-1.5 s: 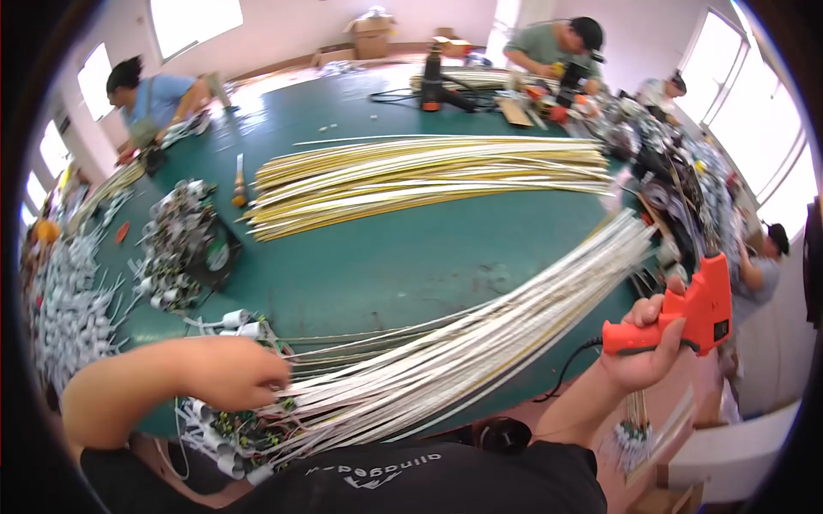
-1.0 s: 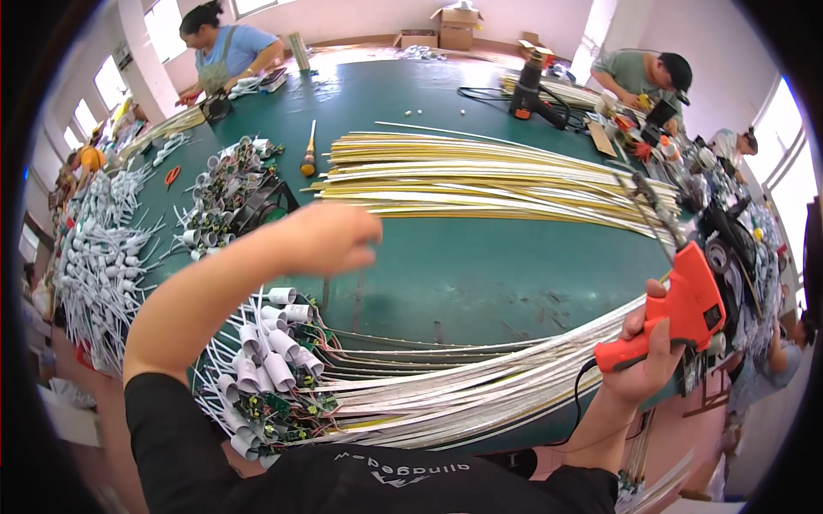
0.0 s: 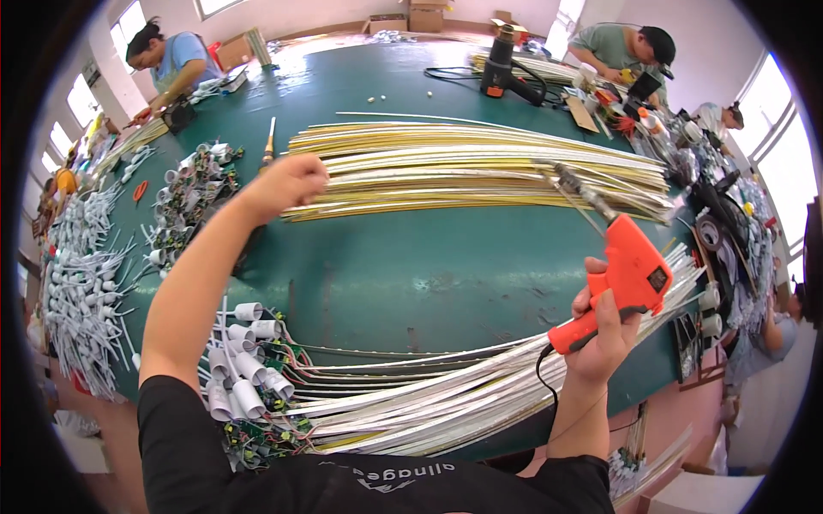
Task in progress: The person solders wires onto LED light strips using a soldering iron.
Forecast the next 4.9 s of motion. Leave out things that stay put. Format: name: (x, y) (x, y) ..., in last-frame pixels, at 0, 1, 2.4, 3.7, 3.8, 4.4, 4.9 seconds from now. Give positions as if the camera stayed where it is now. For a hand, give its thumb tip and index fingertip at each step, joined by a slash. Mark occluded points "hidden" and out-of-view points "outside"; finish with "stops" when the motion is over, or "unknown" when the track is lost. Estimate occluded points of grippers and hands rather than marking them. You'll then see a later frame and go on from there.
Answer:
orange soldering gun: (633, 263) (679, 277) (645, 264) (590, 246) (588, 246) (564, 254) (443, 249)
white LED strip: (502, 176) (470, 268) (407, 275) stops
white end cap with wired circuit board: hidden hidden hidden (177, 275) (175, 279) (312, 292) (366, 324)
left hand: (324, 185)/(321, 184) (318, 291)/(321, 292) (283, 337)/(283, 324) (184, 297)/(182, 295) (184, 301)/(182, 299) (339, 309)/(324, 295) (404, 321)/(376, 295)
right hand: (607, 292)/(617, 257) (665, 295)/(663, 263) (627, 283)/(628, 252) (573, 275)/(577, 240) (571, 277)/(575, 242) (553, 301)/(522, 261) (394, 303)/(404, 278)

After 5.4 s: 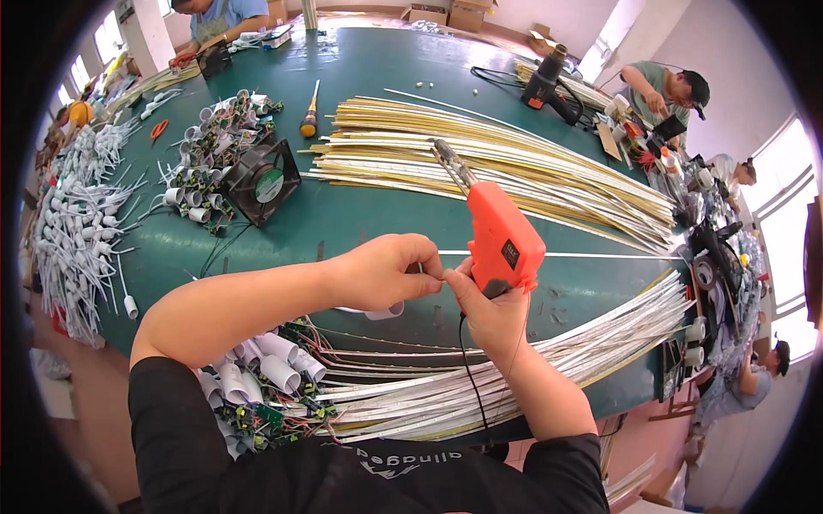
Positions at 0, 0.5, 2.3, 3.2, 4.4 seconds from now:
orange soldering gun: (503, 239) (535, 233) (446, 276) (447, 277) (457, 271)
white end cap with wired circuit board: (385, 308) (382, 290) hidden hidden (298, 279)
left hand: (437, 291)/(432, 286) (408, 234)/(408, 240) (348, 257)/(344, 259) stops
right hand: (449, 278)/(470, 246) (480, 268)/(498, 243) (432, 312)/(433, 292) (429, 316)/(436, 304) (441, 310)/(446, 271)

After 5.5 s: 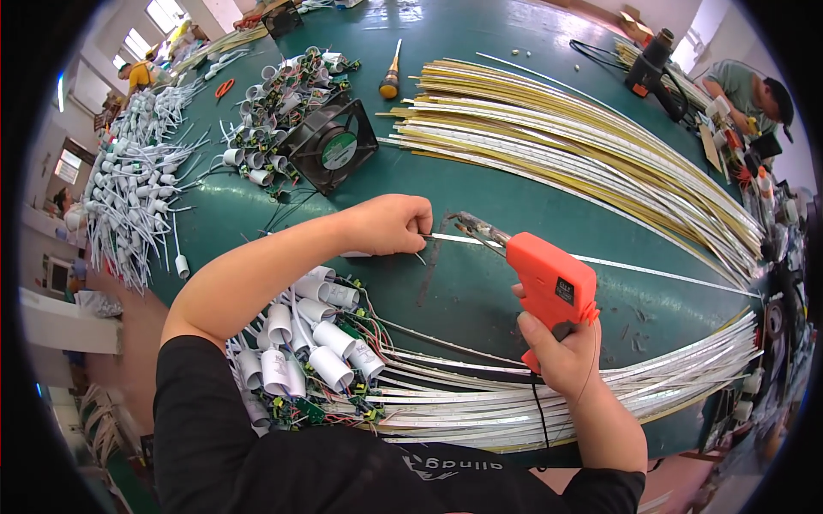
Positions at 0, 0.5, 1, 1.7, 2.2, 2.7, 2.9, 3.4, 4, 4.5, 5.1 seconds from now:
orange soldering gun: (550, 279) (545, 280) (531, 280) (525, 278) (542, 275) (553, 275) (554, 275) (553, 276) (549, 275) stops
right hand: (525, 319)/(533, 275) (520, 321)/(528, 279) (505, 320)/(516, 289) (502, 321)/(515, 292) (510, 321)/(522, 285) (523, 318)/(538, 276) (524, 317)/(539, 275) (524, 318)/(539, 277) (522, 317)/(536, 278) stops

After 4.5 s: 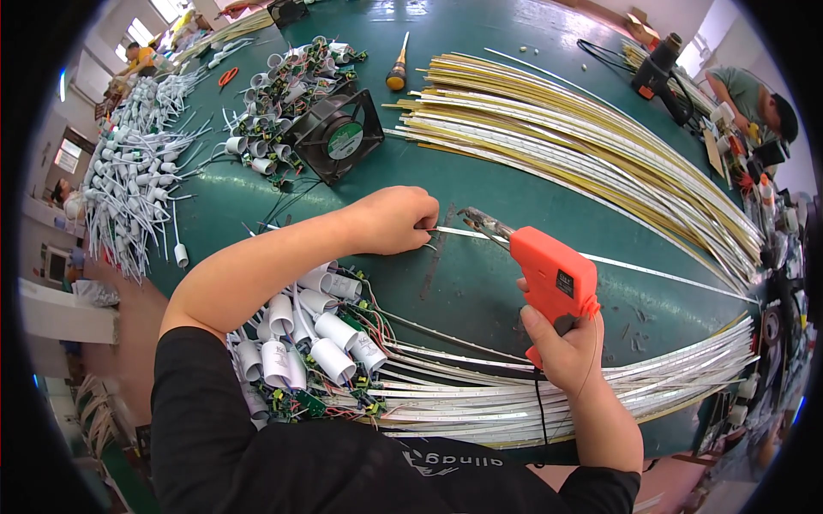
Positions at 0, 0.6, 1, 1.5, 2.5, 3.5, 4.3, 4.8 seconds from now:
orange soldering gun: (553, 272) (551, 273) (535, 270) (530, 271) (552, 269) stops
right hand: (524, 315)/(541, 270) (523, 314)/(537, 271) (513, 309)/(521, 286) (510, 310)/(520, 294) (524, 311)/(538, 271) (525, 312)/(539, 271) unknown

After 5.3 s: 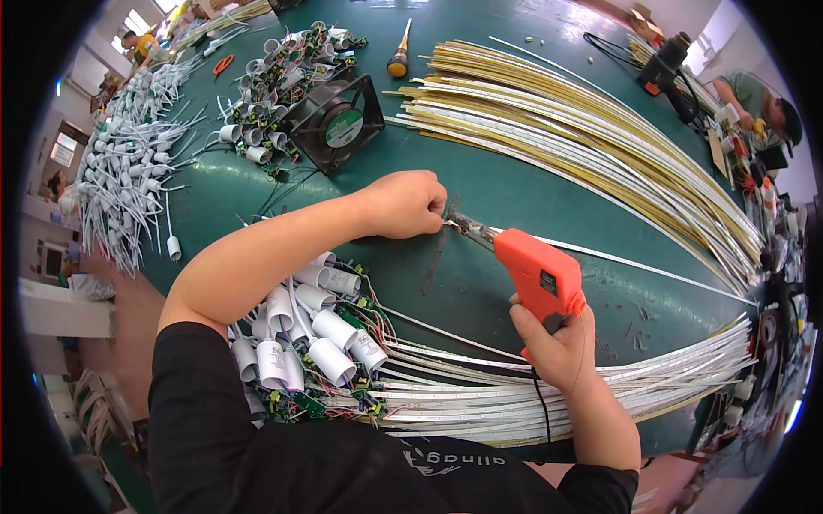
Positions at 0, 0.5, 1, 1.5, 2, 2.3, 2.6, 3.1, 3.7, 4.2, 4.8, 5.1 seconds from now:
orange soldering gun: (539, 272) (548, 270) (659, 295) (646, 293) (671, 303) (683, 308) (704, 318) (699, 310) (707, 316) (698, 308) (692, 300) (693, 303)
white LED strip: (604, 256) (604, 256) (605, 256) (669, 278) (621, 262) (625, 274) (594, 375) hidden hidden hidden hidden hidden
white end cap with wired circuit board: hidden hidden hidden (350, 226) (358, 233) (368, 245) (373, 252) (381, 264) stops
white LED strip: hidden hidden hidden hidden hidden hidden hidden hidden (625, 267) (619, 259) (606, 252) (613, 260)
left hand: (433, 223)/(425, 220) (432, 221)/(424, 218) (431, 219)/(425, 216) (419, 216)/(411, 213) (427, 224)/(430, 207) (427, 257)/(445, 248) (384, 352)/(405, 334) (429, 120)/(431, 119) (432, 219)/(429, 223) (445, 224)/(447, 222) (456, 230)/(449, 216) (446, 234)/(420, 217)
right hand: (513, 315)/(527, 287) (522, 312)/(535, 282) (619, 332)/(641, 280) (616, 328)/(625, 291) (632, 335)/(656, 290) (645, 338)/(669, 292) (669, 344)/(690, 299) (665, 333)/(688, 294) (671, 335)/(694, 298) (666, 329)/(685, 292) (667, 324)/(682, 289) (667, 322)/(679, 291)

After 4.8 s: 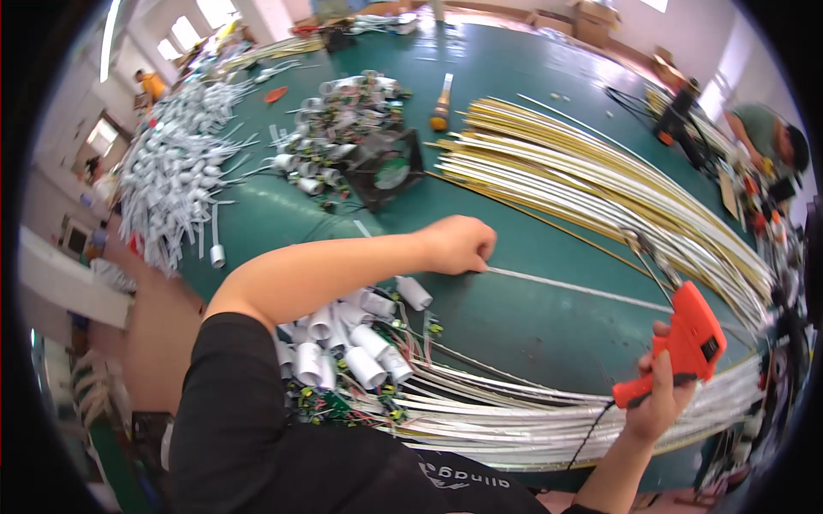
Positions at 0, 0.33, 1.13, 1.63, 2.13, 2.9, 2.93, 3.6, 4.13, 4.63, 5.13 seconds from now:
orange soldering gun: (691, 334) (692, 338) (686, 335) (684, 334) (685, 334) (686, 335) (686, 334) (683, 335) (660, 332) (643, 330) (582, 321)
black square fan: (386, 167) (386, 167) (386, 167) (375, 153) (384, 162) stops
white end cap with wired circuit board: hidden hidden hidden hidden hidden (303, 185) (303, 185) (335, 229) (428, 256) (439, 262) hidden
left hand: (485, 272)/(480, 259) (476, 274)/(454, 257) (337, 169)/(327, 168) (339, 152)/(333, 153) (352, 167)/(341, 168) (310, 204)/(317, 183) (312, 212)/(322, 191) (359, 203)/(366, 209) (466, 249)/(464, 255) (462, 257)/(459, 260) (458, 266)/(457, 266)

